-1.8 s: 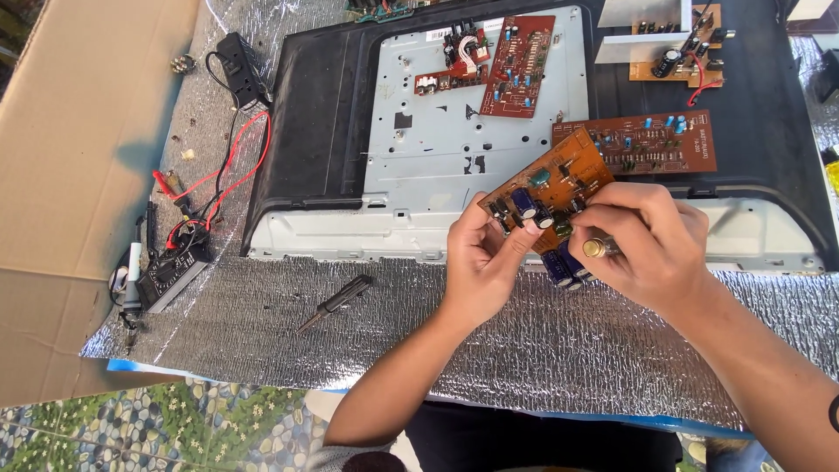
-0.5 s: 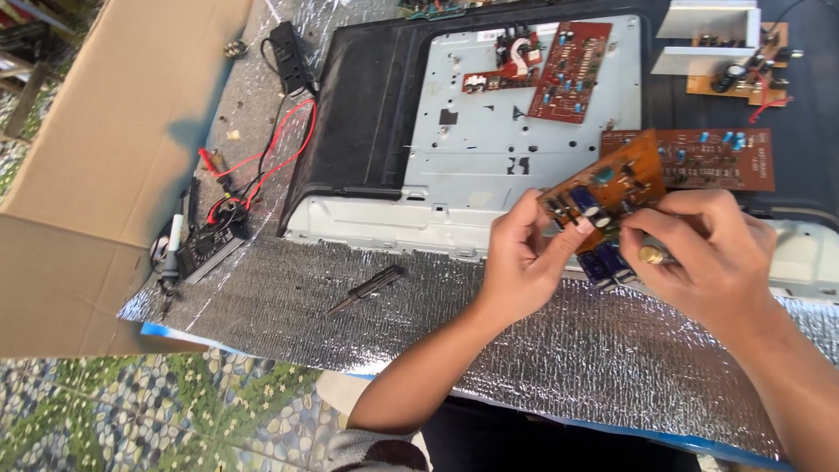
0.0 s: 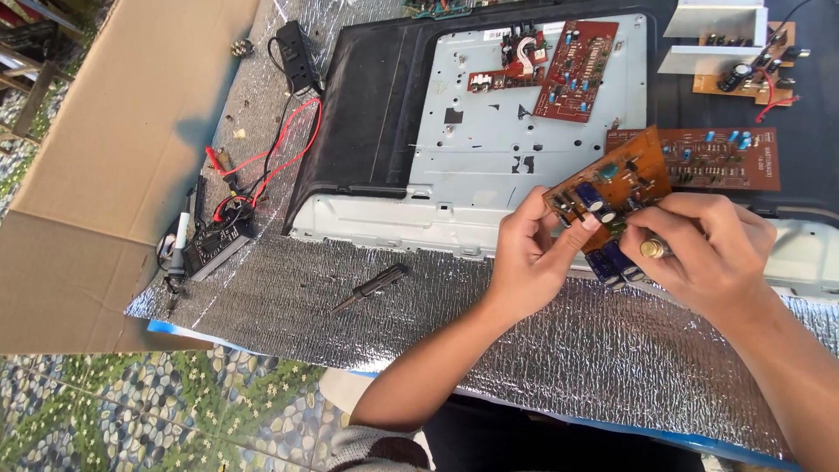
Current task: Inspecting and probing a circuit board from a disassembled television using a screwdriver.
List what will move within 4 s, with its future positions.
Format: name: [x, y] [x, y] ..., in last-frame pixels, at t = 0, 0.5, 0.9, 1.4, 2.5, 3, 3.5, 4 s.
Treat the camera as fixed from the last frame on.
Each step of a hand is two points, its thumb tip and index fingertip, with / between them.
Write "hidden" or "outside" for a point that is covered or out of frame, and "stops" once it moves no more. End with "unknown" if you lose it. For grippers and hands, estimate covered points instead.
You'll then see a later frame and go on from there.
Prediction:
orange circuit board with blue capacitors: [608, 197] [616, 198] [623, 200] [630, 207] [640, 203] [635, 204] [606, 195] [600, 197]
screwdriver with gold cap: [654, 248] [660, 260] [657, 262] [655, 270] [673, 277] [673, 274] [696, 253] [670, 270]
left hand: [593, 224]/[578, 219] [596, 227]/[579, 225] [603, 229]/[577, 237] [612, 228]/[589, 237] [607, 238]/[592, 238] [596, 228]/[583, 233] [577, 205]/[577, 193] [602, 223]/[559, 165]
right hand: [640, 217]/[645, 216] [644, 219]/[651, 217] [638, 234]/[647, 222] [650, 224]/[654, 229] [668, 226]/[666, 230] [658, 226]/[660, 225] [654, 234]/[659, 231] [652, 237]/[657, 224]

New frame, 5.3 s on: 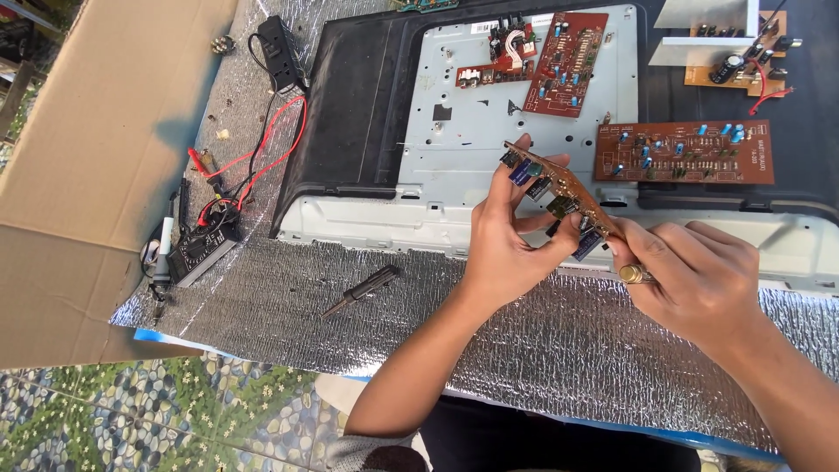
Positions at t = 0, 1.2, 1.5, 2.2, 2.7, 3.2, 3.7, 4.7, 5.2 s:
screwdriver with gold cap: [634, 274] [626, 277] [625, 277] [630, 277] [632, 277] [634, 277] [636, 279] [638, 275] [654, 266]

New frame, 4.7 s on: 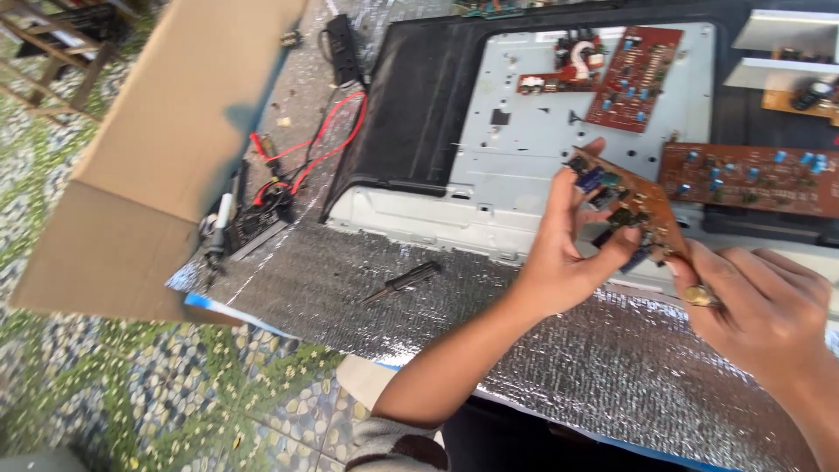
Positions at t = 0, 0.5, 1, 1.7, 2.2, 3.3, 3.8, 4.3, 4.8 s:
orange circuit board with blue capacitors: [632, 207] [638, 205] [638, 204] [651, 217] [659, 222] [659, 231] [660, 216] [673, 209] [668, 203]
screwdriver with gold cap: [699, 296] [715, 290] [710, 291] [734, 277] [710, 272] [707, 289] [705, 266] [737, 252] [721, 246]
left hand: [636, 237]/[601, 145] [631, 238]/[599, 142] [628, 238]/[594, 143] [636, 255]/[597, 156] [648, 261]/[608, 165] [654, 264]/[629, 165] [637, 256]/[607, 164] [650, 247]/[603, 168] [643, 233]/[641, 218]
right hand: [686, 256]/[697, 253] [686, 261]/[689, 232] [684, 261]/[685, 235] [679, 268]/[693, 231] [673, 253]/[675, 248] [679, 264]/[691, 274] [672, 249]/[678, 241] [707, 231]/[698, 261] [680, 232]/[676, 220]

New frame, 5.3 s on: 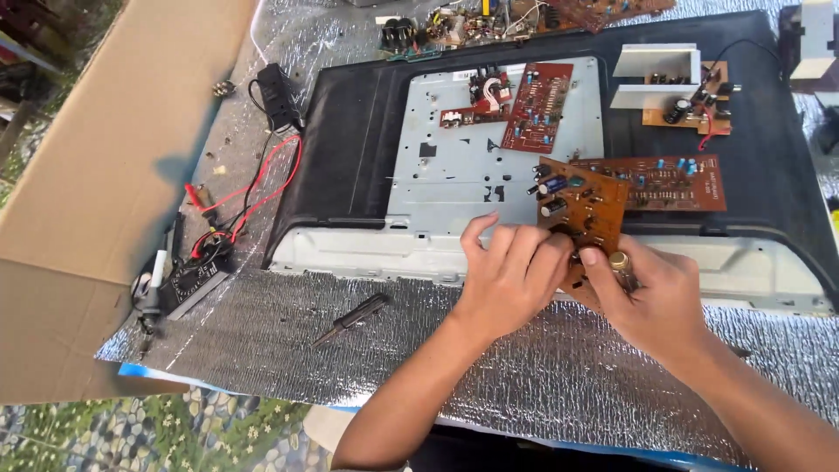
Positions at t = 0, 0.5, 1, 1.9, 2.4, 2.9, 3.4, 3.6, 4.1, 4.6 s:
orange circuit board with blue capacitors: [581, 219] [584, 218] [588, 212] [604, 209] [603, 204] [616, 216] [597, 231] [598, 230] [593, 230] [601, 220]
screwdriver with gold cap: [621, 266] [629, 265] [629, 259] [649, 256] [659, 247] [660, 275] [646, 288] [646, 291] [642, 287] [647, 277]
left hand: [560, 243]/[563, 238] [569, 241]/[566, 241] [574, 239]/[573, 232] [551, 262]/[547, 262] [281, 226]/[305, 245] [582, 254]/[543, 186] [576, 262]/[542, 198] [582, 262]/[543, 198] [576, 261]/[541, 198] [577, 252]/[539, 195]
right hand: [590, 257]/[598, 256] [601, 250]/[607, 258] [601, 242]/[608, 245] [615, 235]/[618, 246] [620, 232]/[619, 243] [625, 249]/[629, 264] [613, 260]/[625, 272] [613, 260]/[624, 271] [612, 260]/[621, 267] [612, 250]/[618, 253]

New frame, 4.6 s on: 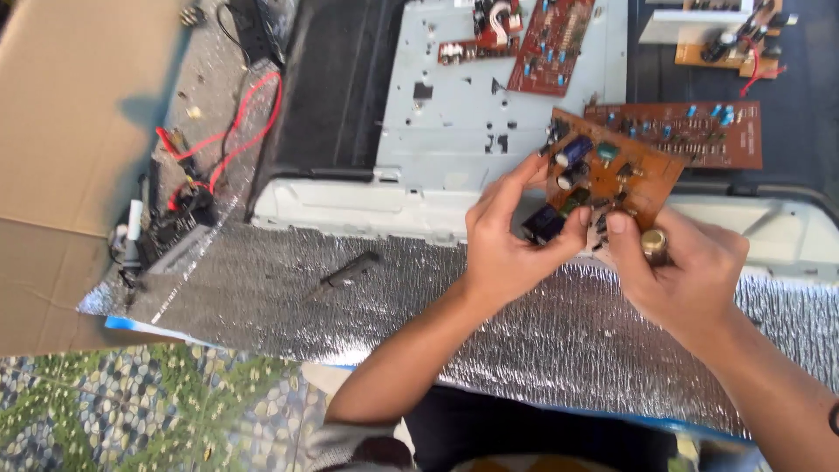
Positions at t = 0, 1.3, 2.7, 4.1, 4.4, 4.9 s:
orange circuit board with blue capacitors: [608, 181] [592, 189] [601, 185] [589, 185] stops
screwdriver with gold cap: [654, 245] [641, 250] [648, 243] [635, 232] stops
left hand: [578, 217]/[537, 152] [563, 218]/[528, 166] [584, 221]/[528, 142] [560, 210]/[566, 209] [557, 206]/[563, 207] [571, 216]/[570, 206]
right hand: [618, 215]/[625, 218] [607, 219]/[614, 222] [611, 221]/[616, 218] [607, 213]/[597, 236] [596, 213]/[594, 236] [599, 219]/[597, 217]

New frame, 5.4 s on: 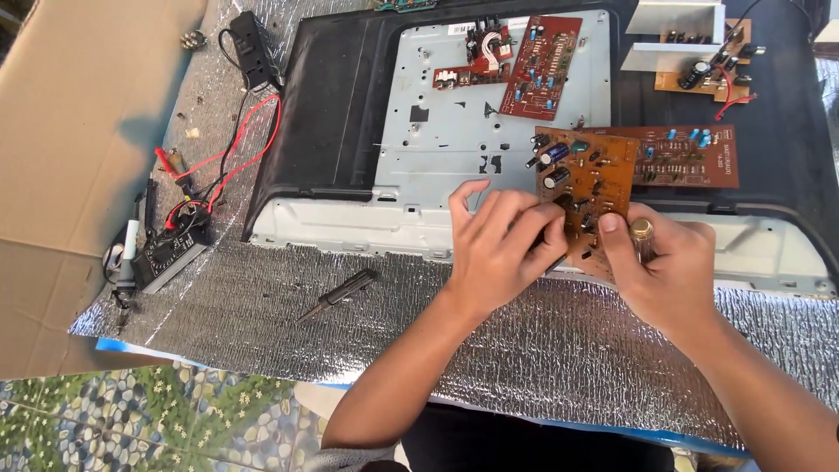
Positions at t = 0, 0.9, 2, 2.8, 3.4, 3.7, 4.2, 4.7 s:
orange circuit board with blue capacitors: [585, 190] [598, 191] stops
screwdriver with gold cap: [642, 237] [669, 223] [657, 210] [657, 215] [654, 219] stops
right hand: [608, 218]/[621, 255] [626, 215]/[630, 227] [609, 216]/[599, 196] [608, 215]/[601, 188] [611, 222]/[601, 196] [608, 216]/[604, 203] stops

